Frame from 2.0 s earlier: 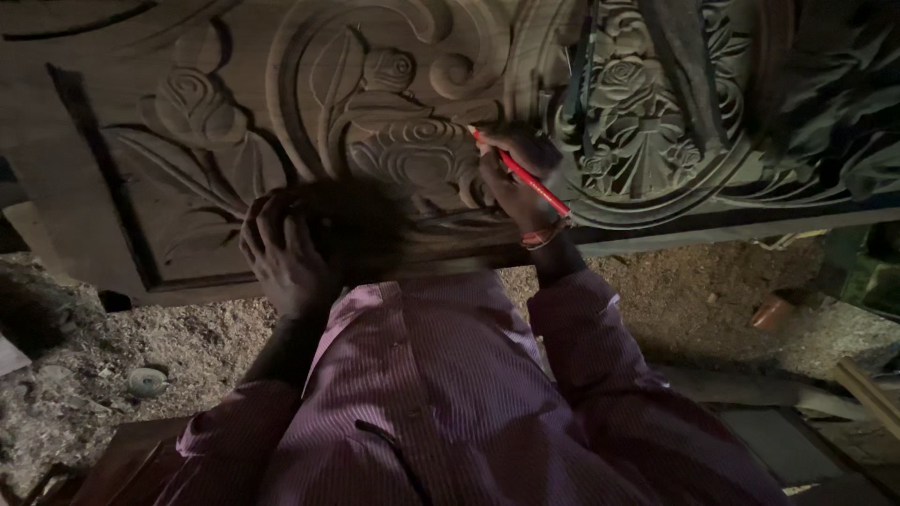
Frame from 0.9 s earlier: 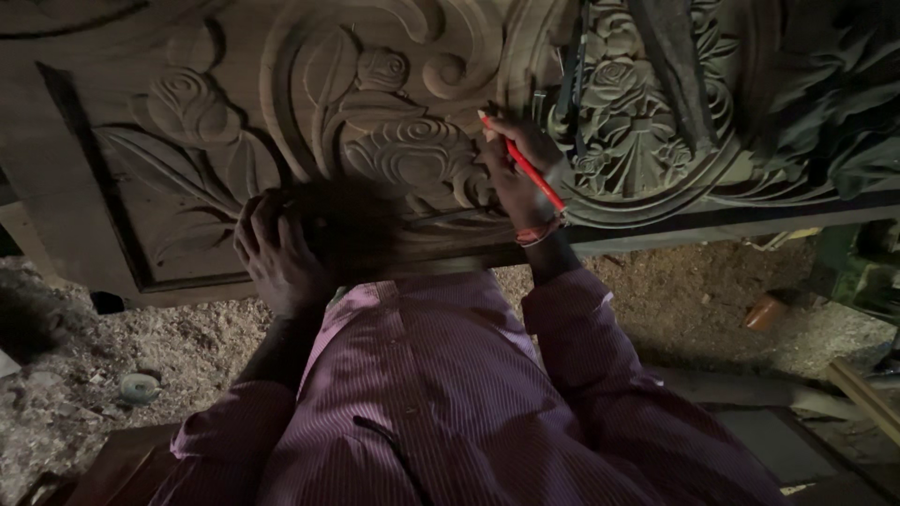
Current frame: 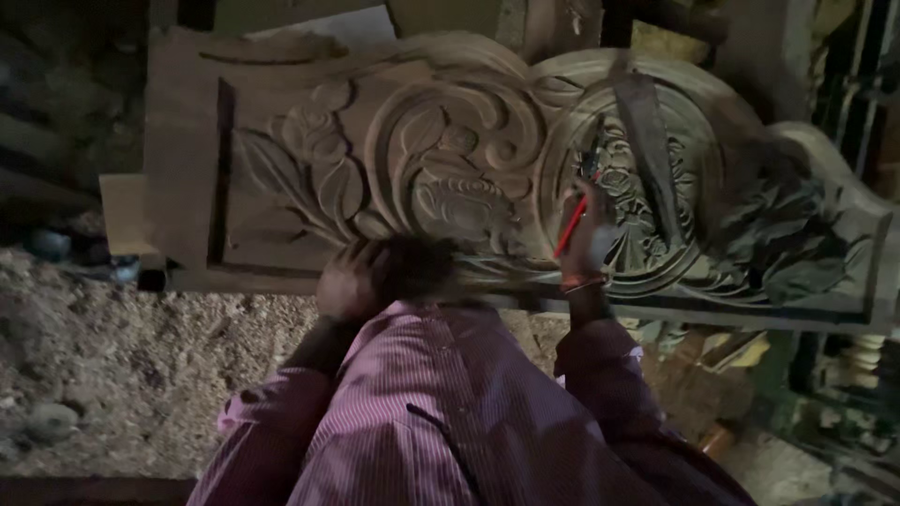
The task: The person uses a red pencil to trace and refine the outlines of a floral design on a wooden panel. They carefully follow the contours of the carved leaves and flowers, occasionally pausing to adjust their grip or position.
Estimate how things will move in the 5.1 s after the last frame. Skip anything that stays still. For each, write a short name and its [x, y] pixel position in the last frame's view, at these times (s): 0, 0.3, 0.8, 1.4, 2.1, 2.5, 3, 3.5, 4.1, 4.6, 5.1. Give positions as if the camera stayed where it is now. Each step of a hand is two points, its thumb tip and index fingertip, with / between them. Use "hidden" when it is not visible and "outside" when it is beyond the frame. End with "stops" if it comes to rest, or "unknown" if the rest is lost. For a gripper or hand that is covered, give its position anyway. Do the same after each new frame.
red pencil: [572, 222] [567, 210] [490, 195] [479, 202] [498, 201] [483, 209] [485, 206] [485, 198] [483, 202] [489, 197] [482, 207]
left hand: [397, 276]/[393, 250] [392, 266]/[390, 255] [397, 263]/[391, 247] [397, 261]/[388, 249] [367, 261]/[353, 259] [374, 266]/[357, 267] stops
right hand: [573, 197]/[580, 185] [550, 186]/[527, 176] [458, 196]/[454, 195] [447, 200]/[445, 199] [463, 213]/[463, 218] [448, 231]/[449, 227] [455, 228]/[455, 224] [459, 222]/[455, 221] [457, 227]/[453, 224] [464, 223]/[459, 222] [462, 237]/[457, 235]

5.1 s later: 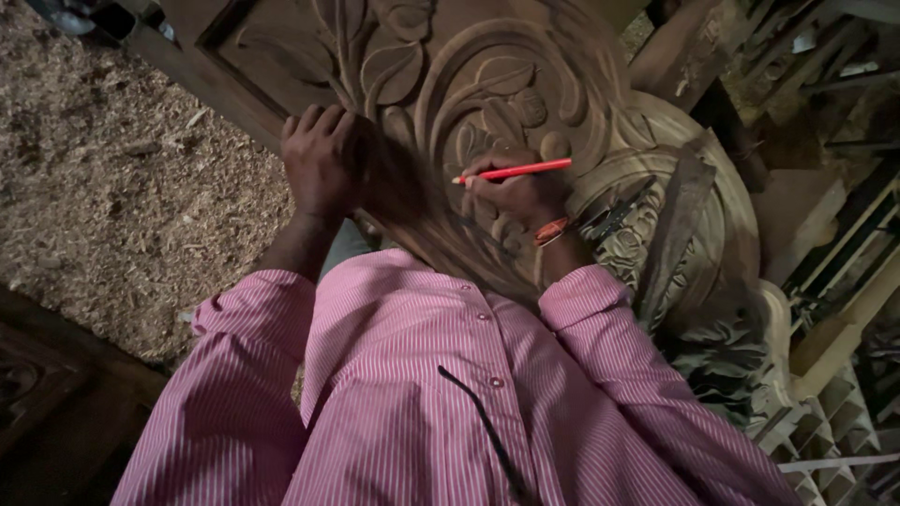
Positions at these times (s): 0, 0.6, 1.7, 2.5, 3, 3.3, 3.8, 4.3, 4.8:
red pencil: [513, 171] [518, 167] [548, 218] [536, 211] [543, 212] [542, 208] [569, 214] [590, 214] [583, 218]
left hand: [371, 141]/[355, 129] [370, 142]/[356, 132] [370, 134]/[355, 118] [373, 129]/[355, 119] [372, 125]/[354, 118] [372, 125]/[353, 114] [380, 135]/[377, 115] [415, 145]/[410, 125] [374, 137]/[375, 111]
right hand: [473, 184]/[469, 180] [476, 177]/[473, 174] [512, 207]/[503, 204] [497, 209]/[491, 206] [503, 214]/[501, 212] [507, 208]/[501, 206] [467, 190]/[463, 190] [444, 154]/[435, 153] [558, 204]/[543, 198]

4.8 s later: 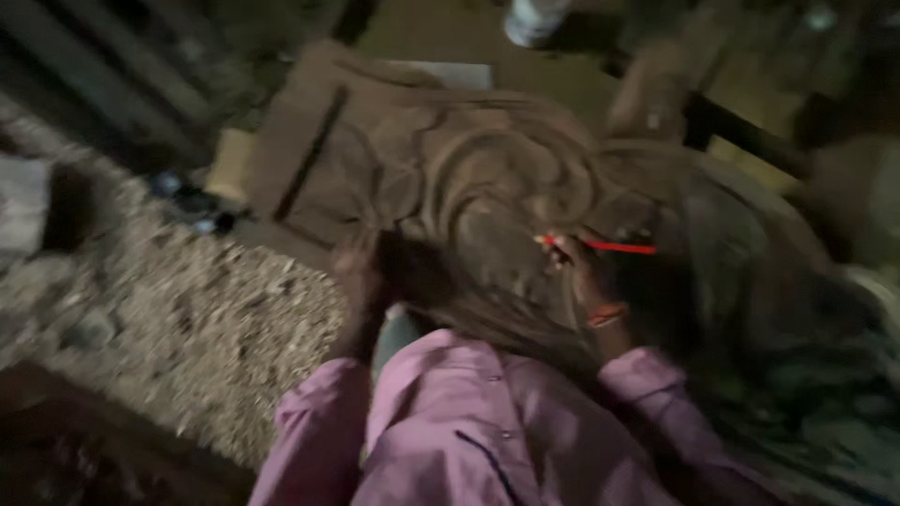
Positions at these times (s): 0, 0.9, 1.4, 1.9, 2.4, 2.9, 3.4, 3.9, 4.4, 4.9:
red pencil: [596, 245] [583, 280] [585, 275] [576, 284] [587, 278] [480, 160] [483, 150] [504, 144] stops
left hand: [391, 247]/[386, 229] [409, 236]/[400, 235] [410, 238]/[403, 232] [413, 252]/[403, 236] [433, 266]/[444, 238] [452, 274]/[447, 242] [444, 258]/[447, 232] [447, 261]/[450, 234] [450, 254]/[454, 230] [451, 251]/[452, 229]
right hand: [567, 241]/[554, 240] [568, 256]/[572, 241] [568, 253]/[575, 236] [566, 256]/[577, 237] [575, 251]/[583, 233] [458, 146]/[459, 142] [463, 132]/[465, 122] [484, 127]/[484, 117] stops

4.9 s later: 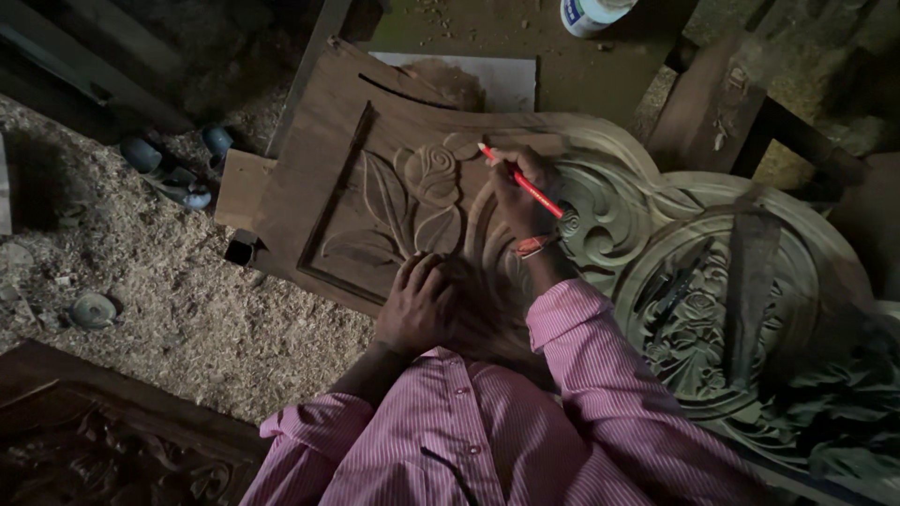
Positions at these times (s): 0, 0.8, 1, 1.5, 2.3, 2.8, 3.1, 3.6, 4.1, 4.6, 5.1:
red pencil: [520, 180] [513, 187] [515, 184] [519, 181] [510, 180] [496, 181] [497, 179] [506, 184] [513, 180] [489, 186] [504, 187]
right hand: [499, 163]/[496, 155] [488, 174]/[486, 167] [491, 169]/[487, 163] [496, 164]/[494, 153] [485, 166]/[480, 157] [471, 166]/[469, 155] [472, 163]/[470, 153] [485, 165]/[485, 151] [493, 159]/[495, 147] [467, 171]/[465, 162] [488, 164]/[486, 149]

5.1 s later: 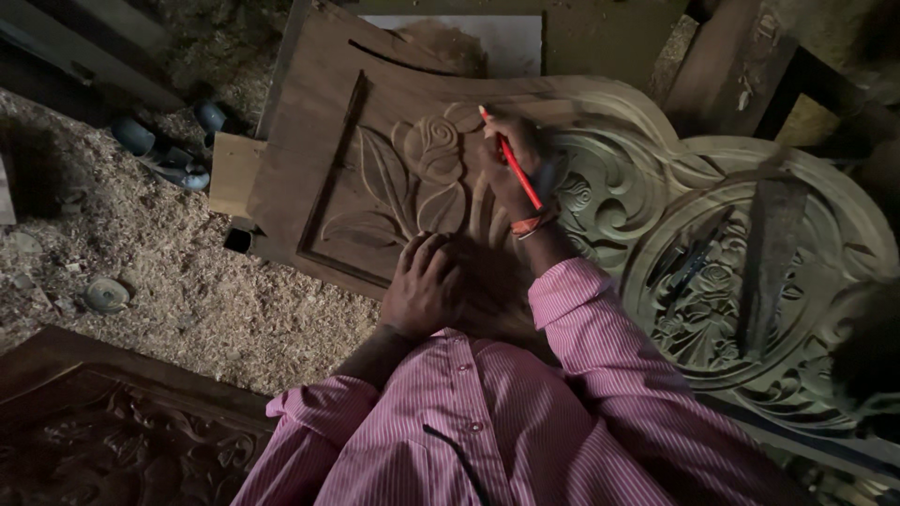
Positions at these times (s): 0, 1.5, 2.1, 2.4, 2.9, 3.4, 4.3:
red pencil: [510, 157] [574, 333] [561, 329] [569, 341] [525, 267] [495, 236] [513, 216]
left hand: [462, 285]/[461, 259] [461, 302]/[464, 268] [456, 318]/[459, 268] [457, 324]/[457, 274] [452, 306]/[467, 282] [449, 316]/[455, 295] [448, 309]/[464, 284]
right hand: [492, 132]/[490, 116] [556, 311]/[560, 292] [552, 311]/[561, 286] [558, 313]/[566, 290] [504, 254]/[498, 238] [474, 222]/[470, 214] [492, 196]/[490, 187]

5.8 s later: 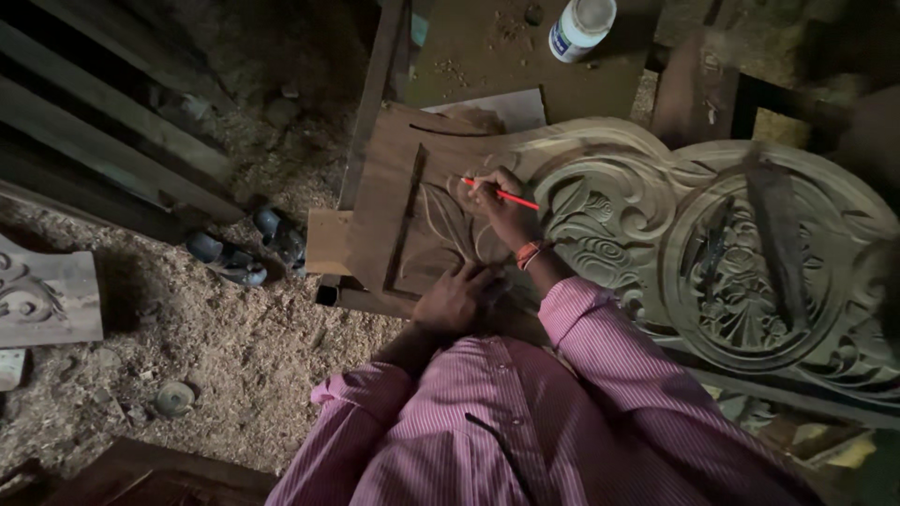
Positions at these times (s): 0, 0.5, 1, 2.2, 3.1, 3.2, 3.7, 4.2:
red pencil: [501, 193] [497, 197] [494, 201] [515, 208] [514, 198] [515, 201] [516, 211] [531, 209]
right hand: [480, 184]/[479, 188] [474, 187]/[473, 189] [472, 191]/[471, 196] [488, 198]/[484, 205] [488, 189]/[484, 190] [488, 193]/[483, 195] [486, 208]/[484, 210] [505, 194]/[502, 197]

